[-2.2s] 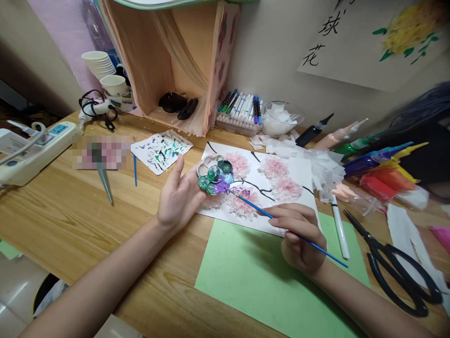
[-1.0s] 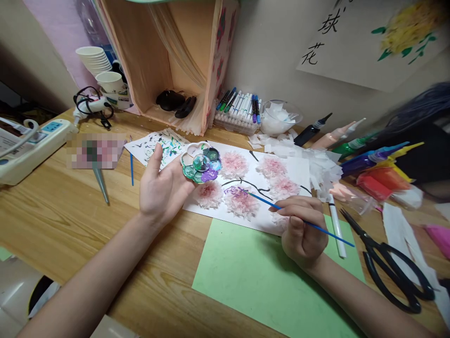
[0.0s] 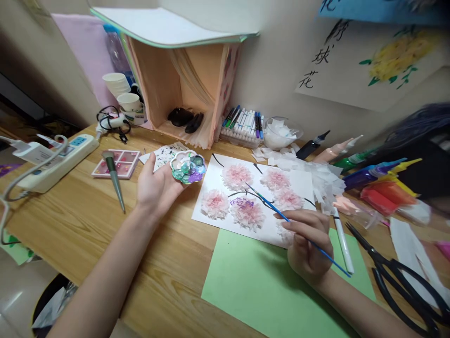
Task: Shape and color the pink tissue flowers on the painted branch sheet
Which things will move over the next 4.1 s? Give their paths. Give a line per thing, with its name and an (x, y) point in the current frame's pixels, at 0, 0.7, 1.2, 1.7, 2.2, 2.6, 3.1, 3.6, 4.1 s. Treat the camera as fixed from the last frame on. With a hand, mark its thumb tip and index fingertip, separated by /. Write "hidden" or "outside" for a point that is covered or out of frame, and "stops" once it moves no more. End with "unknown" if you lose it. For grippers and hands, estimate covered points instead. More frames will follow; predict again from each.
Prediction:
blue thin paintbrush: (297, 228) (290, 250) outside outside outside outside outside outside outside
flower-shaped paint palette: (188, 167) (186, 178) stops
left hand: (156, 149)/(191, 149) (228, 189)/(230, 209) unknown
right hand: (297, 233)/(284, 228) (298, 258)/(268, 248) unknown

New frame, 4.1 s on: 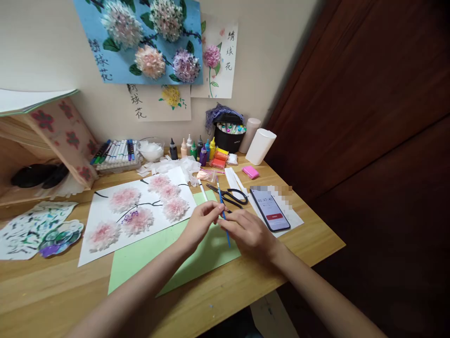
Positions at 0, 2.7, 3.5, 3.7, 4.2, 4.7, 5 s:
blue thin paintbrush: (224, 212) (51, 178) (24, 239) (23, 244) (22, 245) (16, 237) (69, 184)
flower-shaped paint palette: (61, 238) (67, 237) (53, 248) (48, 251) (45, 251) (46, 250) (53, 247)
left hand: (228, 206)/(226, 215) (85, 241)/(70, 210) (74, 258)/(67, 223) (69, 260)/(65, 227) (67, 257)/(66, 228) (71, 257)/(68, 223) (77, 256)/(72, 220)
right hand: (230, 226)/(216, 222) (20, 183)/(23, 186) (10, 230)/(34, 241) (9, 234)/(33, 246) (9, 236)/(32, 246) (2, 223)/(29, 237) (55, 173)/(74, 192)

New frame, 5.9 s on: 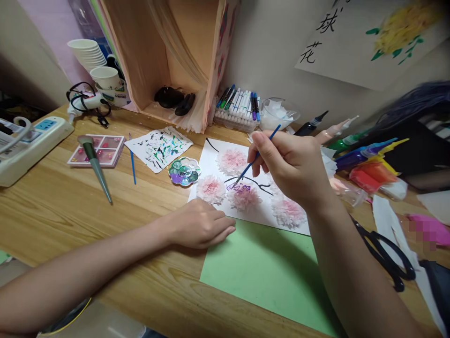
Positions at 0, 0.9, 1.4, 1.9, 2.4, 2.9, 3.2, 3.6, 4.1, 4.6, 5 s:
blue thin paintbrush: (256, 158) (248, 161) (247, 162) (245, 163) (250, 160) (247, 163) (251, 160) (219, 160) (206, 168) (255, 158) (247, 162)
left hand: (233, 230)/(227, 229) (228, 222)/(223, 221) (227, 222)/(223, 221) (227, 222)/(222, 222) (226, 222)/(221, 223) (227, 221)/(222, 223) (227, 221)/(222, 222) (228, 223)/(219, 223) (227, 225)/(216, 224) (227, 223)/(222, 223) (228, 223)/(221, 223)
right hand: (251, 137)/(250, 166) (243, 141)/(245, 168) (243, 143)/(244, 170) (238, 144)/(243, 171) (246, 141)/(246, 167) (241, 143)/(244, 169) (247, 141)/(248, 166) (226, 150)/(215, 164) (210, 162)/(203, 174) (256, 134)/(251, 164) (245, 139)/(245, 166)

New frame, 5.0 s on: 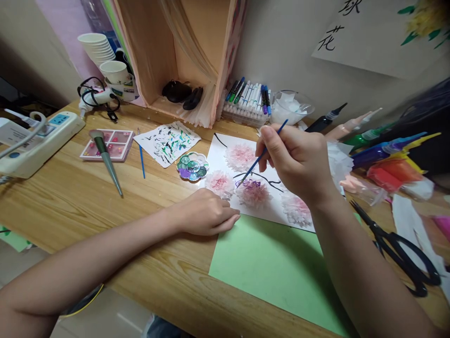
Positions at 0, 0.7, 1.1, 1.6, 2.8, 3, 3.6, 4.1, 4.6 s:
blue thin paintbrush: (262, 155) (257, 157) (258, 156) (259, 157) (263, 155) (262, 145) (213, 166) (287, 147) (266, 156)
right hand: (261, 130)/(258, 160) (254, 136)/(253, 163) (256, 134)/(255, 162) (256, 136)/(255, 163) (264, 132)/(259, 160) (272, 124)/(252, 150) (217, 161)/(211, 172) (289, 115)/(282, 151) (262, 133)/(263, 163)

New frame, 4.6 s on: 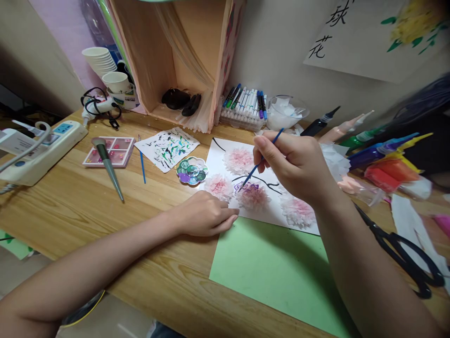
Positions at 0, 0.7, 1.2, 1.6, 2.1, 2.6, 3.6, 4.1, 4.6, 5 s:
blue thin paintbrush: (261, 160) (256, 163) (253, 164) (253, 152) (217, 169) (308, 157) (288, 169) (287, 167) (286, 161) (282, 162)
right hand: (255, 138)/(259, 167) (250, 142)/(254, 168) (245, 145)/(252, 171) (258, 134)/(244, 158) (217, 164)/(213, 175) (326, 131)/(296, 160) (295, 153)/(278, 175) (299, 149)/(279, 174) (298, 132)/(289, 155) (290, 137)/(283, 157)

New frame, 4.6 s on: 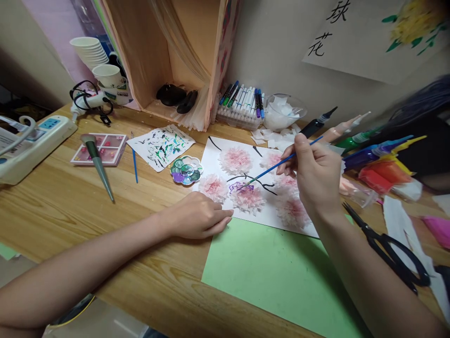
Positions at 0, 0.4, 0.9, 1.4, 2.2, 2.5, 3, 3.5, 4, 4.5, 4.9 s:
blue thin paintbrush: (281, 162) (277, 164) (280, 163) (227, 181) (289, 167) (320, 224) (314, 228) (313, 226) (315, 227) (317, 226) (319, 223)
right hand: (294, 134)/(284, 157) (286, 138)/(279, 158) (292, 136)/(281, 158) (234, 184)/(221, 183) (301, 166)/(296, 166) (318, 224)/(307, 217) (314, 227)/(302, 226) (315, 226)/(302, 223) (314, 227)/(302, 224) (320, 226)/(306, 223) (326, 223)/(311, 221)

